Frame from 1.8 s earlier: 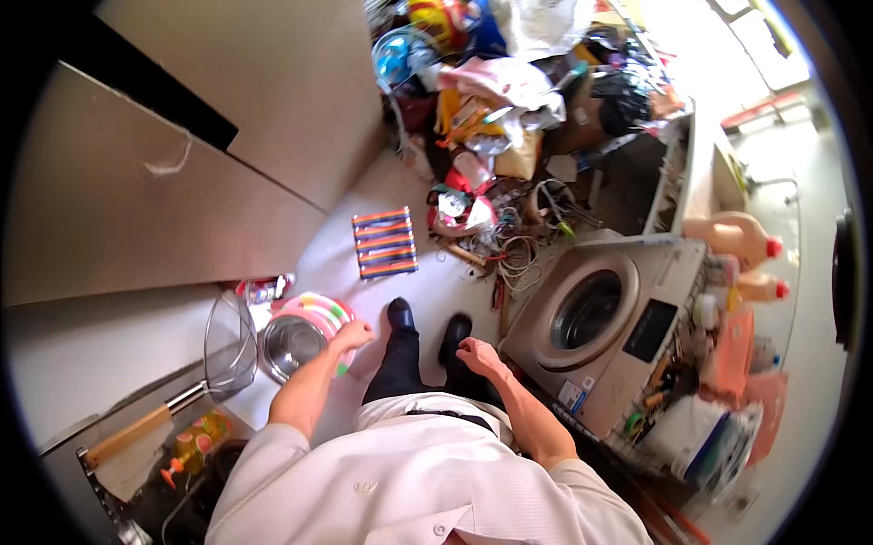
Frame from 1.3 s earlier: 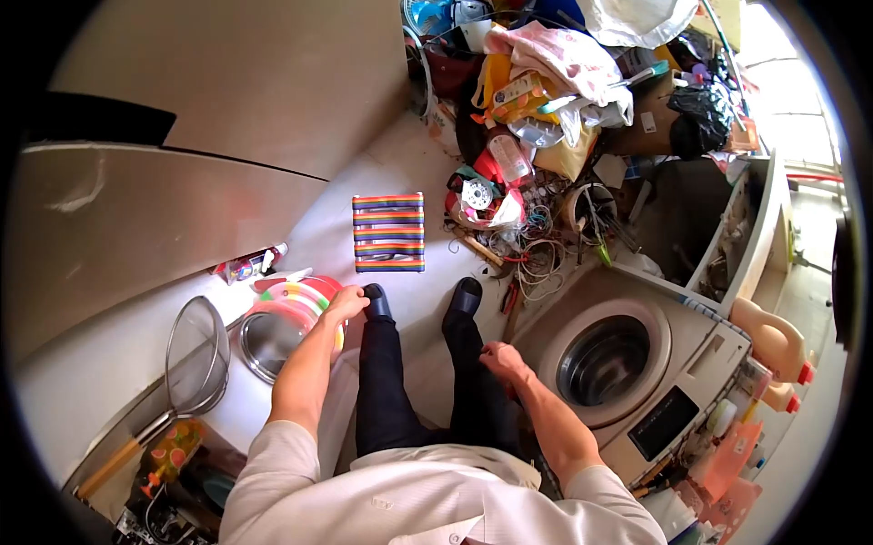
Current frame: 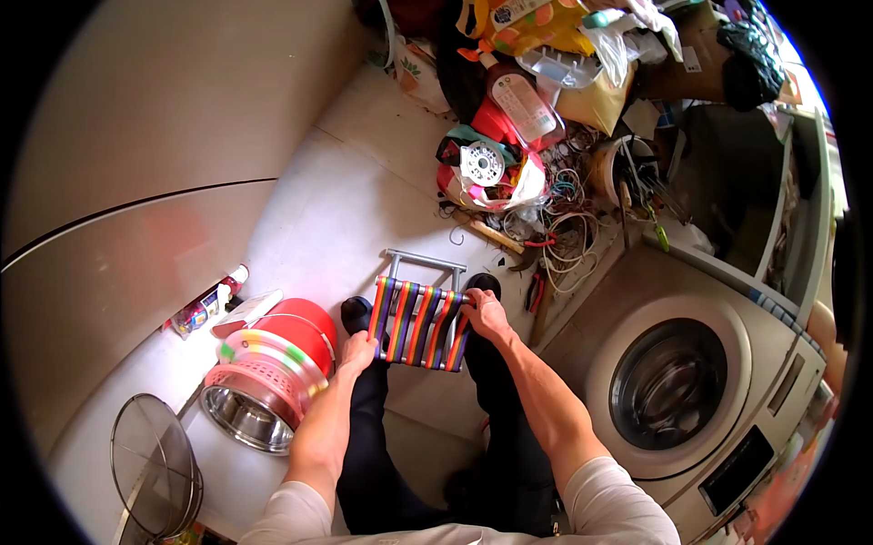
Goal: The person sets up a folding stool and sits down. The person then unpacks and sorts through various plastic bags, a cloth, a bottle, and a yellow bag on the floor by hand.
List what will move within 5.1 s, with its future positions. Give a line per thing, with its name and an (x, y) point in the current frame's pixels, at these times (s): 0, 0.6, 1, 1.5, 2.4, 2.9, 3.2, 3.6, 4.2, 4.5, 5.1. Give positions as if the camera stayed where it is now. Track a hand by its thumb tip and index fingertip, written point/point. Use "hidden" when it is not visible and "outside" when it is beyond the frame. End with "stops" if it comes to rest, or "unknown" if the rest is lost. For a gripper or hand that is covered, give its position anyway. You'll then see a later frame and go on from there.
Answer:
striped folding stool: (419, 322) (425, 334) (425, 334) (425, 334) (425, 334) (427, 338) (413, 336) (423, 317) (424, 297) stops
left hand: (376, 339)/(371, 341) (380, 401)/(373, 390) (402, 463)/(392, 450) (379, 496)/(376, 482) (379, 413)/(372, 410) (411, 309)/(410, 305) (401, 325)/(399, 318) (397, 321)/(392, 321) outside outside outside
right hand: (462, 308)/(469, 293) (489, 368)/(496, 351) (534, 422)/(541, 402) (557, 466)/(557, 455) (561, 393)/(561, 386) (464, 313)/(462, 315) (449, 342)/(445, 336) (454, 334)/(444, 326) outside outside outside

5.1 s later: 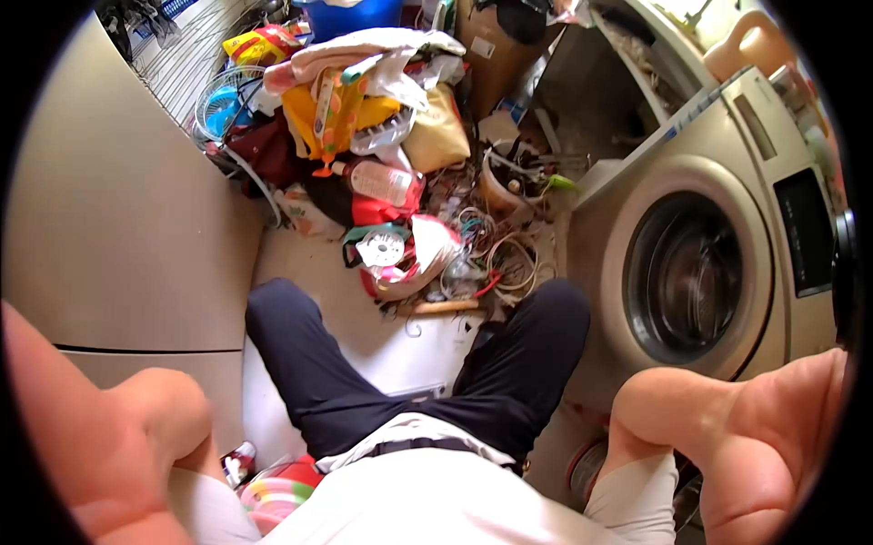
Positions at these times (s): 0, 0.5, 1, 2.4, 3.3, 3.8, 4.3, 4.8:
white perforated plastic disc: (382, 248) (382, 248) (382, 248) (441, 226) (326, 142) (329, 148) (357, 196) (361, 185)
left hand: (199, 518)/(108, 518) (217, 509)/(132, 513) (355, 194)/(360, 166) (338, 191)/(335, 179) (307, 138)/(306, 139) (310, 140)/(309, 139) (343, 186)/(342, 183) (347, 175)/(348, 171)

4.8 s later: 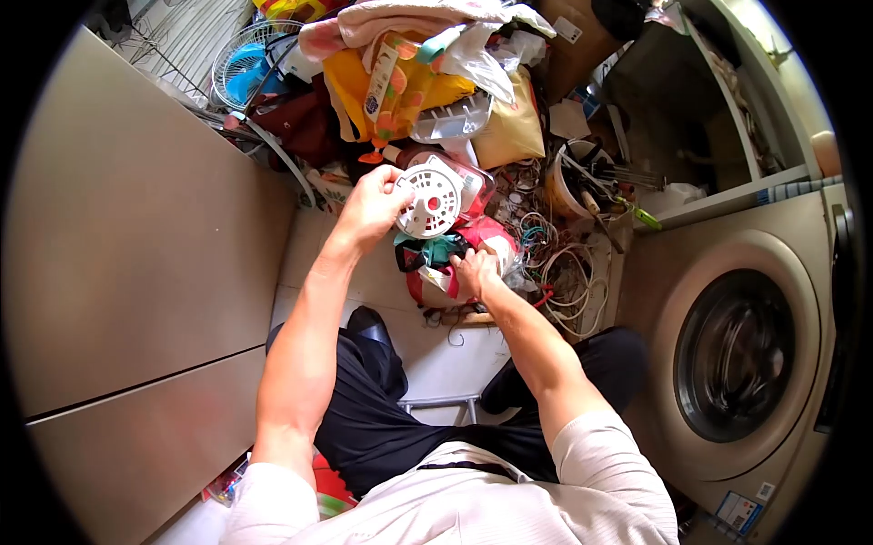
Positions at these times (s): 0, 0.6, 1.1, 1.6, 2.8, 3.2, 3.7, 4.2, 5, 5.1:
white perforated plastic disc: (428, 200) (419, 198) (424, 238) (423, 323) (431, 309) (454, 333) (430, 374) (423, 381) (408, 378) (409, 379)
red and white tote bag of wires: (460, 266) (462, 272) (456, 272) (471, 282) (469, 281) (475, 289) (459, 302) (456, 301) (461, 309) (462, 309)
teal plastic bag with black handles: (432, 249) (432, 249) (432, 249) (432, 249) (439, 260) (454, 284) (447, 315) (443, 319) stops
left hand: (415, 192)/(415, 185) (417, 191)/(415, 184) (413, 228)/(408, 218) (415, 308)/(424, 303) (415, 305)/(425, 304) (440, 325)/(441, 320) (424, 358)/(427, 359) (421, 366)/(422, 364) (408, 362)/(409, 361) (410, 362)/(410, 361)
right hand: (463, 276)/(457, 260) (469, 293)/(466, 283) (490, 248)/(492, 250) (497, 296)/(499, 296) (458, 312)/(460, 302) (479, 339)/(477, 335) (494, 308)/(496, 278) (463, 290)/(464, 283) (474, 296)/(483, 295) (475, 302)/(485, 295)

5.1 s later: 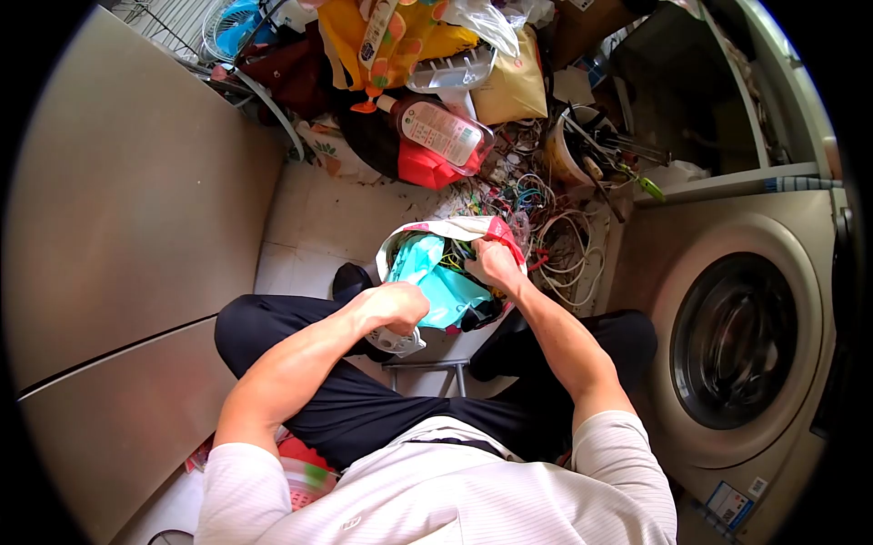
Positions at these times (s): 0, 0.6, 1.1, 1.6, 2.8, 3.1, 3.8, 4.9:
white perforated plastic disc: (396, 339) (407, 337) (411, 329) (415, 321) (419, 304) (413, 308) (398, 316) (313, 236)
teal plastic bag with black handles: (432, 279) (437, 278) (440, 275) (442, 272) (429, 239) (419, 239) (420, 238) (328, 177)
right hand: (468, 261)/(479, 255) (479, 256)/(472, 243) (477, 252)/(482, 250) (477, 262)/(479, 253) (464, 232)/(466, 236) (458, 231)/(460, 232) (479, 220)/(483, 222) (438, 174)/(429, 176)

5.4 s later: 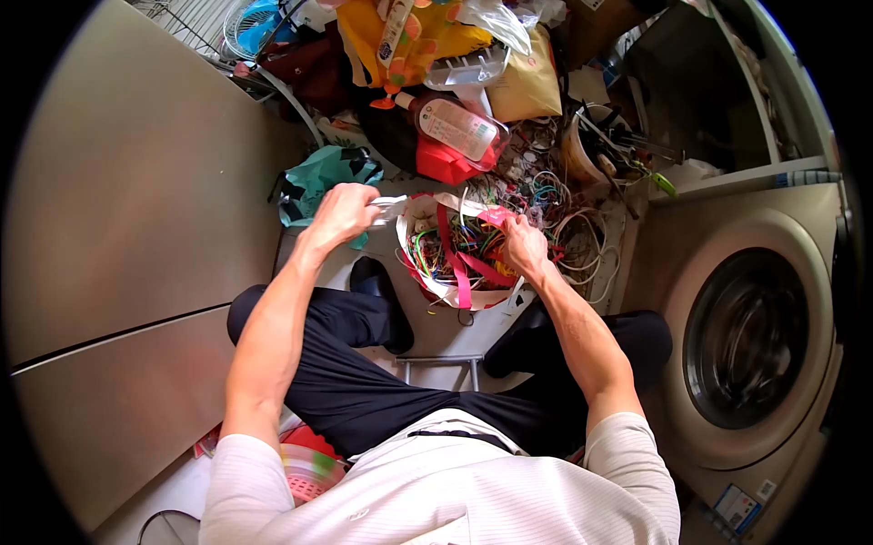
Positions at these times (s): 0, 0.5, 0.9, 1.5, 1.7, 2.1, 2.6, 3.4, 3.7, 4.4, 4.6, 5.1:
white perforated plastic disc: (387, 208) (429, 255) (385, 234) (385, 234) (385, 234) (385, 234) (385, 234) (385, 234) (385, 234) hidden hidden hidden
red and white tote bag of wires: (460, 252) (468, 253) (471, 254) (430, 238) (408, 263) (410, 256) (413, 249) (399, 238) (400, 244) (330, 227) stops
teal plastic bag with black handles: (325, 185) (325, 185) (325, 185) (325, 185) (325, 185) (325, 185) (335, 168) (277, 127) (267, 129) (316, 96) (353, 93) (495, 240)
left hand: (373, 212)/(373, 208) (428, 248)/(419, 245) (399, 243)/(387, 233) (347, 231)/(344, 229) (327, 271)/(325, 268) (339, 227)/(324, 226) (373, 174)/(327, 150) (254, 114)/(242, 128) (237, 98)/(231, 111) (295, 72)/(286, 84) (347, 80)/(331, 88) (528, 214)/(527, 214)
right hand: (507, 233)/(509, 223) (533, 234)/(532, 231) (536, 238)/(544, 238) (509, 209)/(509, 210) (486, 235)/(489, 236) (480, 240)/(483, 243) (477, 251)/(477, 251) (447, 247)/(452, 231) (442, 254)/(460, 238) (360, 216)/(365, 197) (396, 207)/(407, 199) (482, 243)/(523, 180)

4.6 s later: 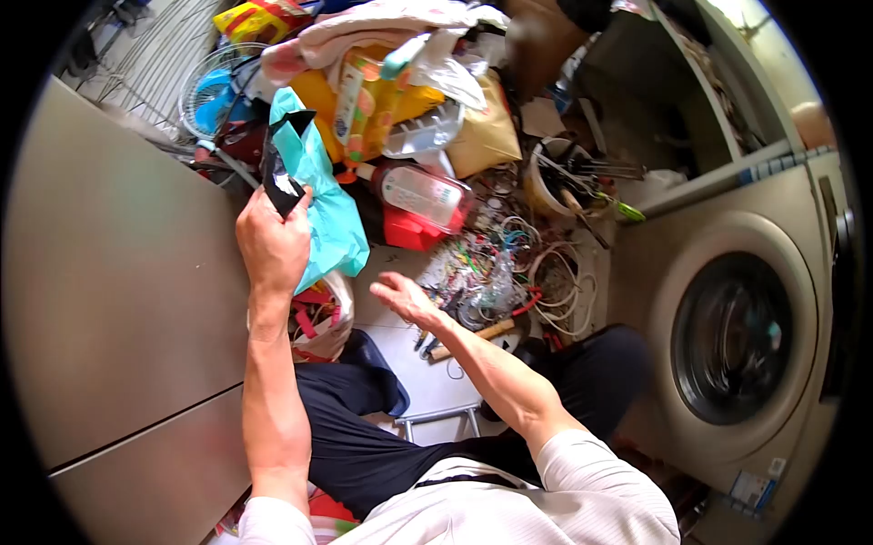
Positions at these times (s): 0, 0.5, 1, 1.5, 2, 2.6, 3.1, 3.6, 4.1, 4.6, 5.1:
teal plastic bag with black handles: (316, 198) (475, 323) (517, 339) (452, 325) (452, 319) (643, 313) (622, 394) (596, 426) (622, 475) (622, 475) hidden
left hand: (308, 185)/(294, 193) (503, 292)/(501, 290) (522, 301)/(515, 298) (458, 289)/(459, 292) (420, 289)/(421, 289) (466, 247)/(457, 221) (425, 277)/(423, 262) (416, 329)/(414, 311) (449, 324)/(449, 307) (497, 263)/(495, 247) (473, 263)/(473, 241)
right hand: (373, 284)/(382, 271) (463, 327)/(494, 257) (546, 306)/(528, 306) (453, 326)/(467, 323) (501, 305)/(492, 296) (675, 307)/(672, 319) (639, 405)/(634, 410) (595, 451)/(592, 454) (646, 446)/(659, 434) (617, 299)/(622, 294) (479, 352)/(487, 350)

